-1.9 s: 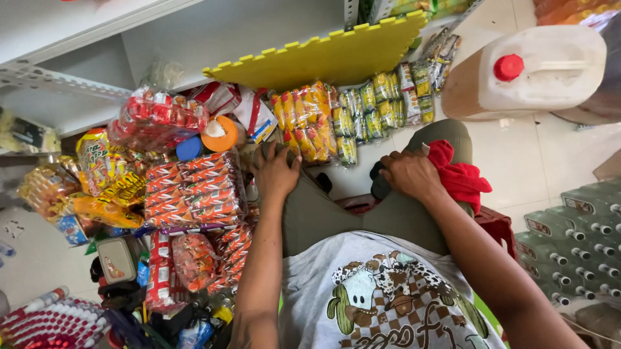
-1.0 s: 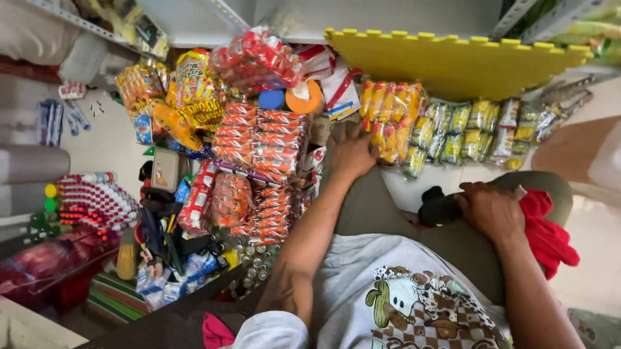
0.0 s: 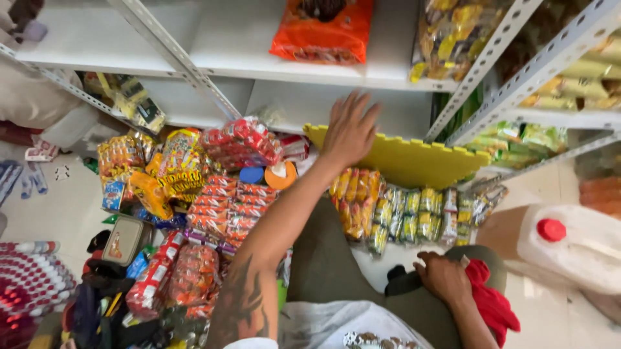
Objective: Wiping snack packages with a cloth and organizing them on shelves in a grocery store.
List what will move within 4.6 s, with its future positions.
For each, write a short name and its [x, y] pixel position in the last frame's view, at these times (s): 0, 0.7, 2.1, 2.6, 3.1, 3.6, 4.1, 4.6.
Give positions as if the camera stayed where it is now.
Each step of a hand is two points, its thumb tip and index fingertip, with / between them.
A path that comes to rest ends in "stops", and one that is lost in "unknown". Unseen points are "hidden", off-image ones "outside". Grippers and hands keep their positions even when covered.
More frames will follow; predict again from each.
red cloth: [490, 301] [490, 301] [458, 277] [461, 277] [455, 282] [510, 290] outside [501, 239]
orange and white biscuit multipack: [231, 207] [231, 207] [231, 212] [231, 210] [241, 202] [357, 226] [464, 269] [458, 270]
large orange snack bag: [324, 26] [218, 22] [236, 33] stops
left hand: [375, 127]/[378, 104] [277, 44]/[277, 22] [253, 233]/[258, 233] [239, 230]/[244, 228] [223, 244]/[227, 243] [283, 243]/[299, 215] [393, 243]/[415, 219] [391, 231]/[404, 221]
right hand: [417, 263]/[421, 255] [420, 261]/[423, 254] [458, 280]/[472, 267] [462, 281]/[473, 271] [464, 284]/[477, 273] [524, 311]/[532, 308] outside [443, 282]/[463, 255]

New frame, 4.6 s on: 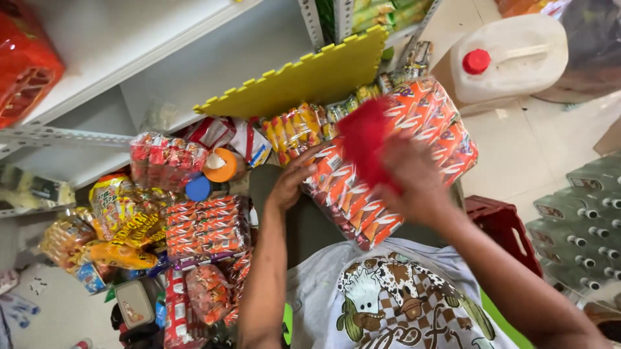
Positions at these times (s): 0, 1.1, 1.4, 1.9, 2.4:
red cloth: [369, 141] [320, 214] [408, 119] [342, 156] [419, 80]
orange and white biscuit multipack: [393, 163] [387, 150] [374, 162] [397, 137] [403, 171]
left hand: [314, 169]/[324, 148] [310, 176]/[322, 159] [316, 178]/[321, 155] [322, 170]/[329, 141] [365, 200]/[371, 142]
right hand: [378, 189]/[381, 153] [353, 240]/[333, 222] [428, 147]/[423, 130] [372, 195]/[365, 165] [436, 107]/[438, 75]

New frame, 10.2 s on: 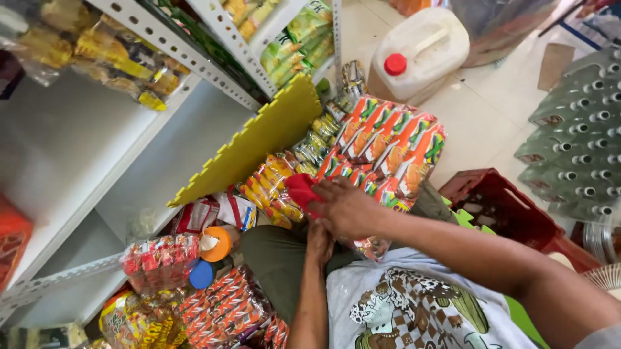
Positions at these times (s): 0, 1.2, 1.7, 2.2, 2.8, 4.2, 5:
red cloth: [304, 193] hidden hidden [305, 177] [255, 253] [283, 207] [290, 192]
orange and white biscuit multipack: [380, 167] [361, 190] [337, 189] [285, 279] [289, 319] [295, 295] [298, 287]
left hand: [319, 216]/[324, 208] [335, 206]/[321, 193] [319, 207]/[293, 188] [250, 301]/[211, 275] [276, 320]/[226, 309] [293, 294]/[242, 284] [300, 282]/[248, 271]

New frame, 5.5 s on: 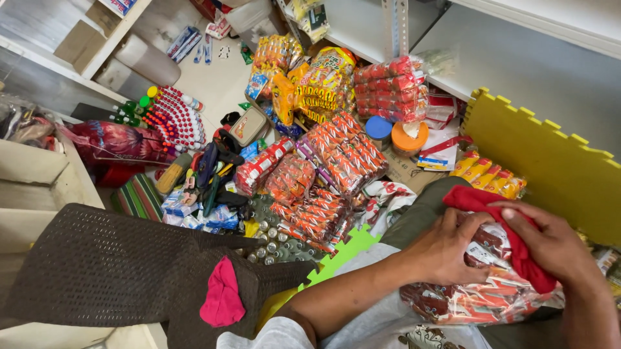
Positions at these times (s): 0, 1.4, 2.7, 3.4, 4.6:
red cloth: [509, 231] [491, 220] [505, 196] [466, 190] [472, 177]
orange and white biscuit multipack: [477, 273] [474, 271] [481, 211] [471, 212] [470, 200]
left hand: [489, 277]/[490, 216] [475, 261]/[467, 205] [418, 254]/[438, 202] [399, 241]/[391, 190] [398, 189]/[387, 163]
right hand: [508, 214]/[497, 208] [490, 204]/[485, 201] [512, 201]/[511, 182] [460, 183]/[463, 162] [469, 170]/[476, 156]

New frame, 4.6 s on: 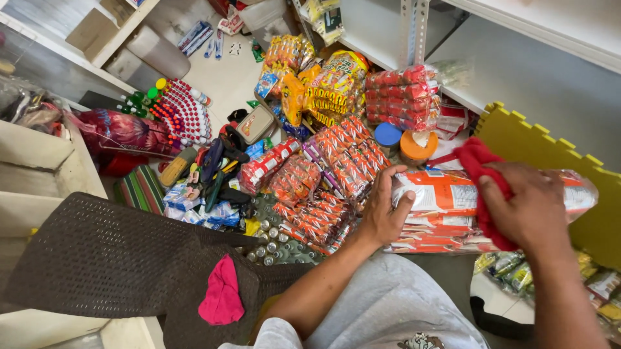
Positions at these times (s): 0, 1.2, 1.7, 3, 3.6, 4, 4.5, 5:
red cloth: [487, 186] [490, 176] [484, 176] [445, 174] [513, 175] [457, 165] [527, 166] [585, 180]
orange and white biscuit multipack: [485, 208] [474, 202] [481, 200] [492, 198] [485, 201] [490, 194] [482, 194] [489, 193]
left hand: [412, 193]/[402, 167] [402, 184]/[393, 163] [414, 182]/[406, 159] [422, 182]/[414, 159] [428, 174]/[419, 154] [423, 166]/[415, 149] [420, 166]/[412, 148] [426, 164]/[419, 145]
right hand: [485, 179]/[492, 166] [490, 167]/[499, 158] [477, 169]/[484, 162] [441, 179]/[451, 154] [509, 167]/[521, 155] [452, 167]/[457, 146] [525, 159]/[532, 150] [596, 175]/[595, 149]

